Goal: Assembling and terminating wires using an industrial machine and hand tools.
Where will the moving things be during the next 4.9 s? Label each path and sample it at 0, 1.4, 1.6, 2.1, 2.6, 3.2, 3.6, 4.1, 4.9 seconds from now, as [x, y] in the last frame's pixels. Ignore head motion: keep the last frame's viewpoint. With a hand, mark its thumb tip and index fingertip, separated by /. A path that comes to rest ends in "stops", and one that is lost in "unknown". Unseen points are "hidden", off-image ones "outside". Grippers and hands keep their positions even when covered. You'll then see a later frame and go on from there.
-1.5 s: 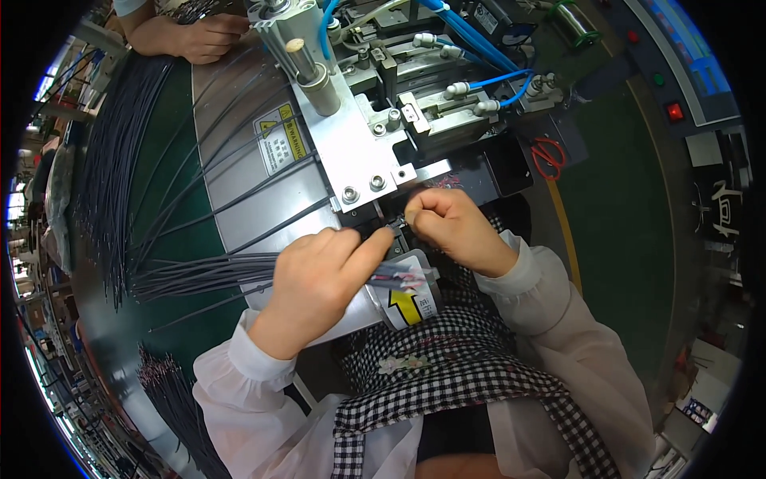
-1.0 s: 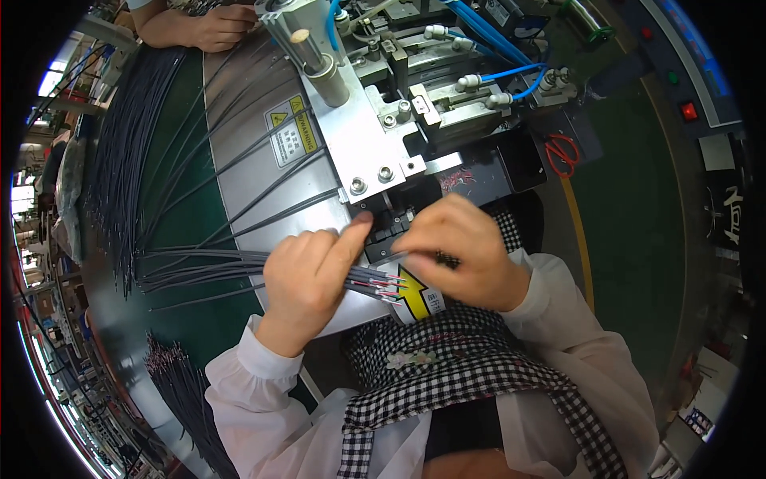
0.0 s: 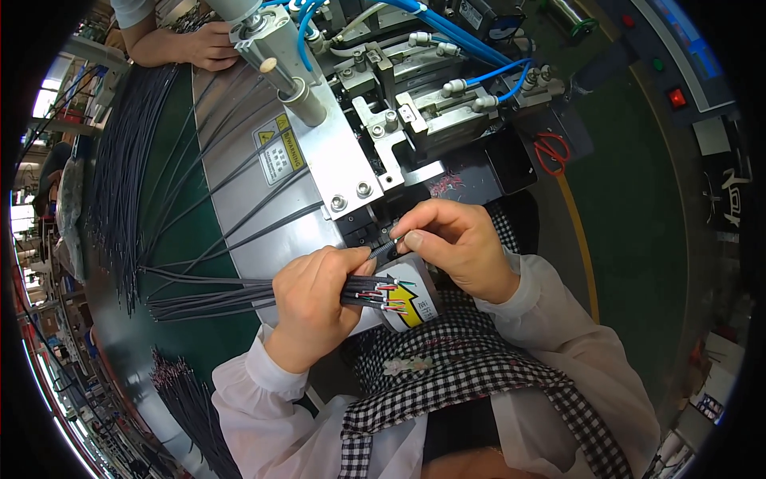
bundle of dark grey cables: [266, 292] [287, 290] [290, 289] [261, 267] [256, 280] [269, 291] [272, 290] [270, 277] [279, 269]
single dark grey cable: [270, 296] [279, 305] [280, 305] [265, 282] [239, 233] stops
single dark grey cable: hidden hidden hidden hidden hidden [273, 301] [276, 307] [272, 285] [273, 285]
left hand: [369, 266]/[362, 255] [379, 269]/[392, 234] [380, 266]/[390, 233] [352, 271]/[380, 237] [344, 265]/[358, 231] [381, 262]/[367, 259] [381, 265]/[371, 262] [378, 260]/[376, 255] [374, 256]/[377, 249]
right hand: [406, 240]/[394, 232] [407, 224]/[409, 221] [405, 218]/[405, 216] [403, 216]/[398, 219] [409, 257]/[406, 252] [405, 242]/[400, 234] [411, 241]/[401, 239] [411, 232]/[413, 229] [411, 222]/[412, 222]

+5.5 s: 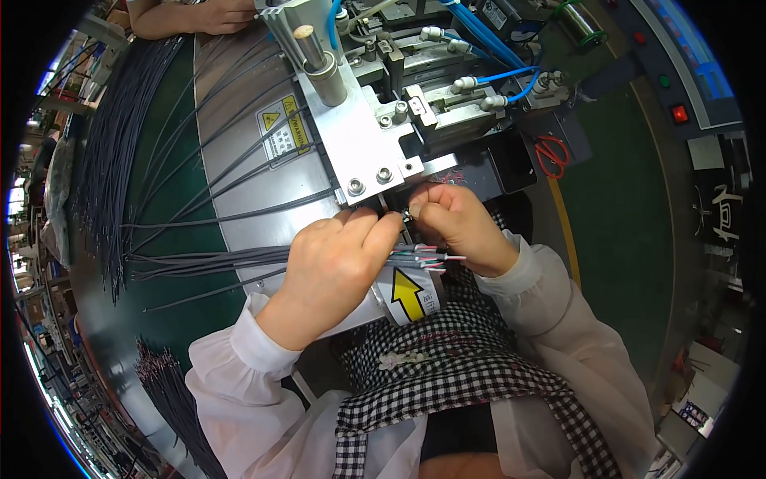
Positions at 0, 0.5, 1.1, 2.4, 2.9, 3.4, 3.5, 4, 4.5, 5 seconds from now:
bundle of dark grey cables: [275, 256] [250, 270] [270, 281] [268, 264] [276, 255] [277, 256] [279, 256] [287, 268] [290, 271] [282, 259]
single dark grey cable: [269, 275] [243, 227] stops
single dark grey cable: hidden hidden [269, 296] [268, 283] [272, 279] [273, 293] [274, 294] [288, 307] [290, 307] [278, 293]
left hand: [373, 248]/[383, 237] [344, 252]/[360, 222] [379, 262]/[375, 248] [379, 266]/[385, 252] [380, 250]/[384, 240] [376, 246]/[375, 246] [378, 241]/[374, 248] [382, 249]/[378, 253] [383, 244]/[381, 253] [380, 242]/[382, 241]
right hand: [410, 208]/[408, 218] [419, 231]/[416, 220] [413, 245]/[408, 231] [423, 233]/[421, 233] [412, 222]/[418, 222] [412, 217]/[416, 217] [414, 217]/[418, 217] [410, 219]/[414, 215] [408, 215]/[410, 213] [412, 208]/[408, 214]

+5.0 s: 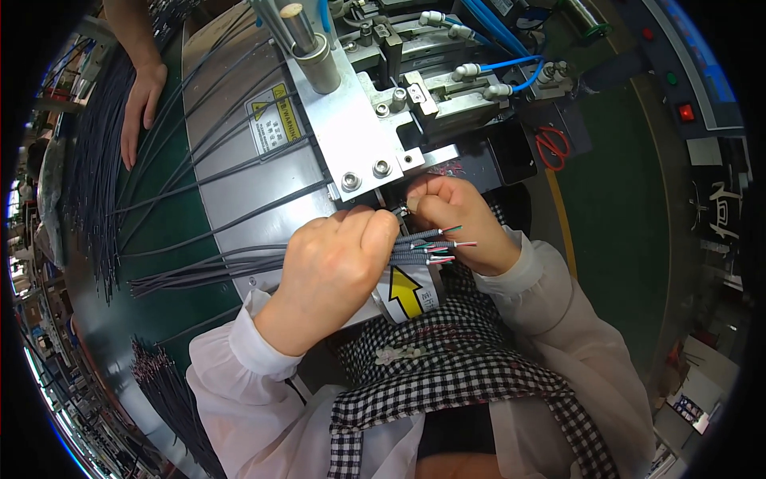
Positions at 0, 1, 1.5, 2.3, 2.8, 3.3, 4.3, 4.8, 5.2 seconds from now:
bundle of dark grey cables: [275, 257] [258, 280] [266, 286] [269, 269] [270, 265] [269, 259] [253, 283] [263, 286] [265, 289]
single dark grey cable: [273, 291] [230, 229] [230, 229] [230, 229] [230, 229] [230, 229] hidden hidden hidden
single dark grey cable: hidden [262, 304] [272, 319] [270, 292] [268, 289] [264, 288] [232, 245] stops
single dark grey cable: hidden hidden hidden hidden hidden hidden [256, 293] [265, 308] [268, 312]
left hand: [378, 238]/[379, 237] [375, 257]/[368, 245] [376, 260]/[375, 254] [379, 242]/[376, 243] [377, 238]/[374, 242] [375, 236]/[374, 235] [357, 253]/[364, 224] [366, 258]/[359, 249] [366, 260]/[367, 250]
right hand: [410, 202]/[406, 208] [405, 237]/[404, 226] [416, 232]/[412, 224] [412, 215]/[418, 214] [417, 204]/[421, 199] [416, 206]/[414, 221] [410, 258]/[403, 247] [409, 228]/[406, 218] [415, 227]/[415, 219]

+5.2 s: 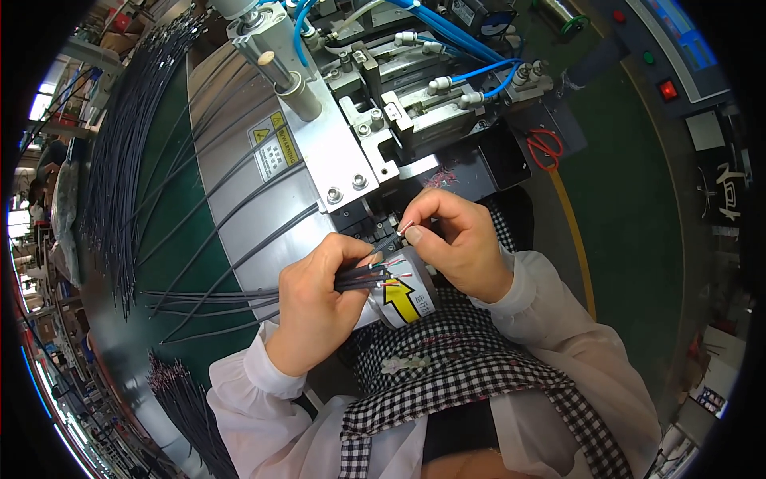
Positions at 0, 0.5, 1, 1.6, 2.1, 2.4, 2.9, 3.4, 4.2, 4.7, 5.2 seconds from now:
bundle of dark grey cables: [270, 296] [274, 301] [266, 284] [275, 279] [276, 279] [276, 279] [279, 279] [246, 288] [263, 297] [276, 302] [263, 290]
single dark grey cable: [273, 316] [274, 327] [268, 289] [272, 289] [270, 289] [273, 288] [274, 293] [257, 293] [237, 243] stops
single dark grey cable: hidden hidden hidden hidden hidden hidden hidden hidden [266, 308] [279, 323] [265, 300]
left hand: [363, 266]/[362, 257] [370, 273]/[367, 261] [364, 262]/[372, 246] [366, 257]/[370, 248] [378, 248]/[367, 251] [378, 248]/[365, 251] [374, 255]/[370, 249] [329, 271]/[349, 244] [365, 263]/[361, 246] [363, 260]/[362, 257] [371, 263]/[361, 265]
right hand: [405, 233]/[404, 226] [414, 246]/[411, 241] [407, 230]/[410, 227] [405, 221]/[411, 218] [408, 211]/[410, 209] [406, 210]/[411, 214] [407, 215]/[408, 224] [403, 215]/[404, 225] [397, 239]/[391, 230] [400, 232]/[400, 227] [409, 237]/[407, 235]

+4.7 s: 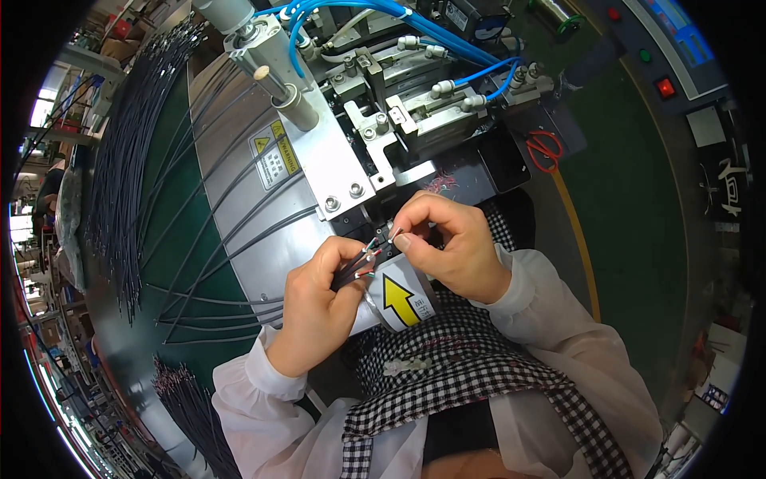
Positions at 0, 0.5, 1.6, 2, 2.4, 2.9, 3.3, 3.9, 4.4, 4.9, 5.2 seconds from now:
bundle of dark grey cables: [278, 308] [264, 297] [282, 282] [252, 292] [263, 302] [273, 310] [273, 319] [273, 315] [276, 318] [268, 312] [259, 318]
single dark grey cable: [280, 328] [267, 306] [273, 297] [257, 300] [238, 253] [238, 253] [238, 253] [238, 253] hidden hidden hidden
left hand: [362, 266]/[361, 263] [370, 269]/[359, 271] [377, 253]/[368, 254] [334, 273]/[355, 247] [351, 276]/[364, 240] [362, 271]/[363, 261] [358, 276]/[358, 264] [369, 267]/[358, 263] [372, 273]/[365, 269] [355, 267]/[354, 263] [355, 266]/[357, 257]
right hand: [397, 238]/[397, 233] [407, 243]/[404, 241] [410, 219]/[409, 218] [406, 224]/[406, 236] [393, 266]/[387, 259] [400, 251]/[394, 245] [402, 252]/[394, 244] [407, 247]/[398, 244] [412, 244]/[405, 241] [542, 150]/[547, 143] [546, 167]/[551, 161]

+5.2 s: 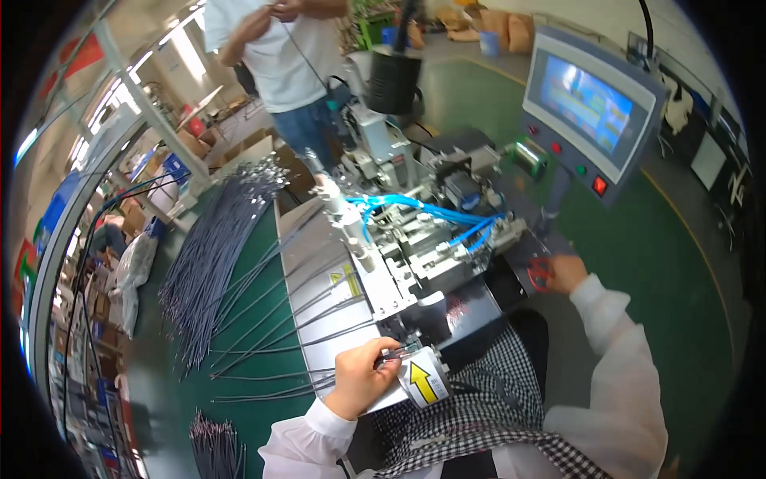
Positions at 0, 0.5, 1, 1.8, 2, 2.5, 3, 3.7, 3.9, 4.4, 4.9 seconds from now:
bundle of dark grey cables: [318, 381] [311, 381] [281, 329] [277, 308] [269, 321] [271, 391] [303, 389] stops
red-handled scissors: [539, 273] [446, 289] [255, 263] [242, 58] stops
left hand: [392, 356]/[394, 348] [392, 338]/[392, 322] [269, 279]/[283, 287] [276, 261]/[280, 264] [269, 274]/[274, 276] [295, 320]/[311, 332] [363, 353]/[361, 344] [365, 360]/[364, 347] stops
right hand: [549, 281]/[554, 275] [468, 304]/[472, 292] [292, 303]/[294, 290] [354, 369]/[345, 360] [363, 373]/[355, 365] [492, 424]/[459, 428] [607, 376]/[558, 412] [598, 379]/[546, 418] [595, 377]/[543, 421] stops

